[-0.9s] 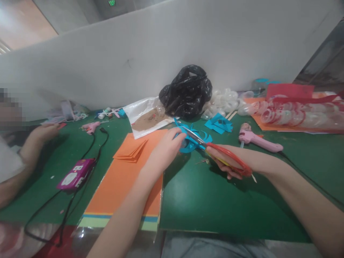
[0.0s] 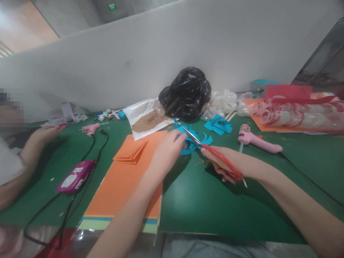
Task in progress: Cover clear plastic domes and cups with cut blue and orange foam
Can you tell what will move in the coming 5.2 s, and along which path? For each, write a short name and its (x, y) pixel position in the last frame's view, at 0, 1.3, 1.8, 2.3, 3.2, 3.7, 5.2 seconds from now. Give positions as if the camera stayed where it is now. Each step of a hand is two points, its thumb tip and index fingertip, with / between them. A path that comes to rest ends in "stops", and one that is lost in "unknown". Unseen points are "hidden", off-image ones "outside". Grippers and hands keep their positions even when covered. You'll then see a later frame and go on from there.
scissors with red and yellow handles: (210, 152) (211, 150) (211, 144) (204, 147) (205, 154) stops
clear plastic dome with blue foam cover: (181, 135) (182, 136) (184, 136) (184, 135) (185, 134) (194, 138) (275, 58)
left hand: (182, 142)/(186, 140) (181, 142)/(187, 140) (187, 144)/(187, 132) (184, 143)/(187, 132) (188, 140)/(183, 131) (197, 145)/(193, 129) (185, 149)/(192, 143)
right hand: (197, 154)/(204, 161) (196, 151)/(203, 159) (206, 144)/(215, 152) (203, 151)/(207, 151) (199, 148)/(191, 131) (205, 144)/(196, 139) (266, 66)/(279, 59)

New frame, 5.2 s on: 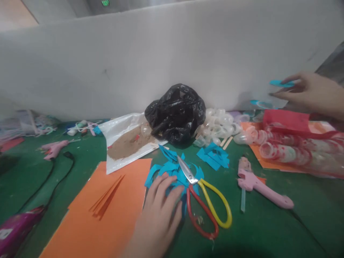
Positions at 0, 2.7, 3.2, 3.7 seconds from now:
clear plastic dome with blue foam cover: (281, 87) (263, 91) stops
right hand: (269, 94)/(282, 86) (257, 91)/(269, 88) unknown

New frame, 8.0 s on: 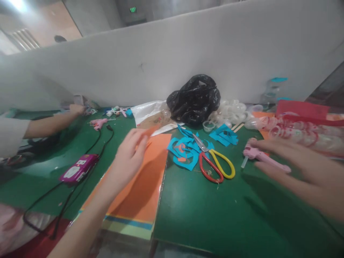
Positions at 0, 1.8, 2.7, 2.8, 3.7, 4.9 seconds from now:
small orange foam piece: (144, 134) (199, 153) (196, 152) (195, 149) (195, 157) (188, 157)
left hand: (147, 137)/(153, 137) (193, 151)/(195, 150) (186, 148)/(192, 143) (186, 147)/(190, 142) (195, 153)/(194, 151) (183, 142)/(182, 147)

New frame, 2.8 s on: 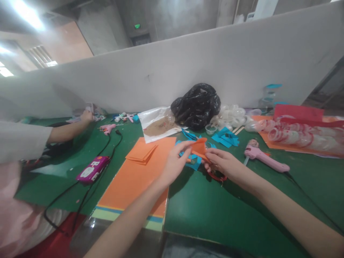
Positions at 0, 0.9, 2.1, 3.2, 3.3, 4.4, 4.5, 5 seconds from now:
small orange foam piece: (199, 149) (200, 157) (193, 157) (201, 155) (202, 153) (202, 154) (202, 156) (199, 154)
left hand: (191, 148)/(195, 144) (200, 152)/(199, 151) (189, 143)/(187, 148) (197, 151)/(196, 154) (197, 151)/(196, 149) (199, 153)/(200, 147) (201, 154)/(203, 152) (197, 151)/(199, 153)
right hand: (201, 155)/(203, 158) (201, 157)/(204, 165) (200, 160)/(204, 168) (201, 154)/(201, 158) (202, 152)/(204, 157) (205, 154)/(202, 145) (203, 156)/(200, 148) (202, 156)/(205, 164)

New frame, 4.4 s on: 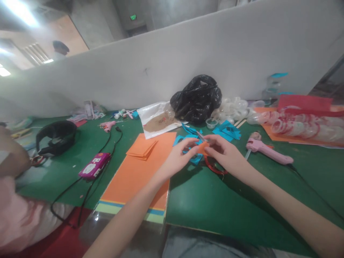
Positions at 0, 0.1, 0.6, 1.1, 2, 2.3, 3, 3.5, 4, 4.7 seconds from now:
small orange foam piece: (203, 148) (202, 150) (199, 148) (198, 149) (196, 152) (197, 153) (198, 153) (206, 157) (209, 153) (198, 153)
left hand: (199, 147)/(201, 142) (201, 149)/(203, 146) (197, 145)/(200, 147) (196, 145)/(199, 148) (198, 147)/(198, 152) (199, 147)/(199, 153) (199, 148)/(199, 155) (204, 151)/(204, 157) (204, 150)/(201, 162) (196, 141)/(193, 147)
right hand: (205, 148)/(202, 140) (203, 150)/(200, 142) (202, 150)/(205, 158) (202, 150)/(208, 162) (197, 156)/(204, 163) (199, 156)/(203, 163) (200, 154)/(200, 158) (204, 148)/(206, 154) (211, 143)/(211, 148) (204, 148)/(208, 154)

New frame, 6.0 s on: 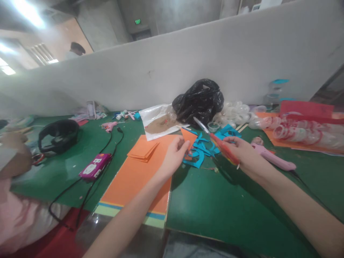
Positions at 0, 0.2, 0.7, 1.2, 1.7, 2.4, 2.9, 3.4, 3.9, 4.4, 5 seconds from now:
scissors with red and yellow handles: (218, 143) (245, 124) (218, 145) (214, 160) (216, 152) (240, 129) (216, 153) (214, 159) (212, 160) (210, 159) (210, 161)
small orange foam piece: (188, 138) (186, 138) (186, 137) (182, 134) (176, 133) (178, 132) (180, 131) (185, 132) stops
left hand: (192, 140)/(185, 147) (189, 139)/(184, 147) (189, 138)/(185, 145) (185, 136)/(181, 140) (181, 134)/(174, 137) (184, 136)/(179, 139) (186, 137)/(180, 138) (189, 138)/(184, 141) (190, 139)/(186, 144) stops
right hand: (215, 139)/(218, 143) (242, 123)/(229, 133) (209, 152)/(217, 145) (202, 164)/(208, 147) (204, 158)/(219, 148) (230, 134)/(234, 136) (205, 158)/(212, 159) (203, 161)/(210, 164) (201, 162)/(210, 166) (198, 164)/(210, 165) (198, 163)/(209, 164)

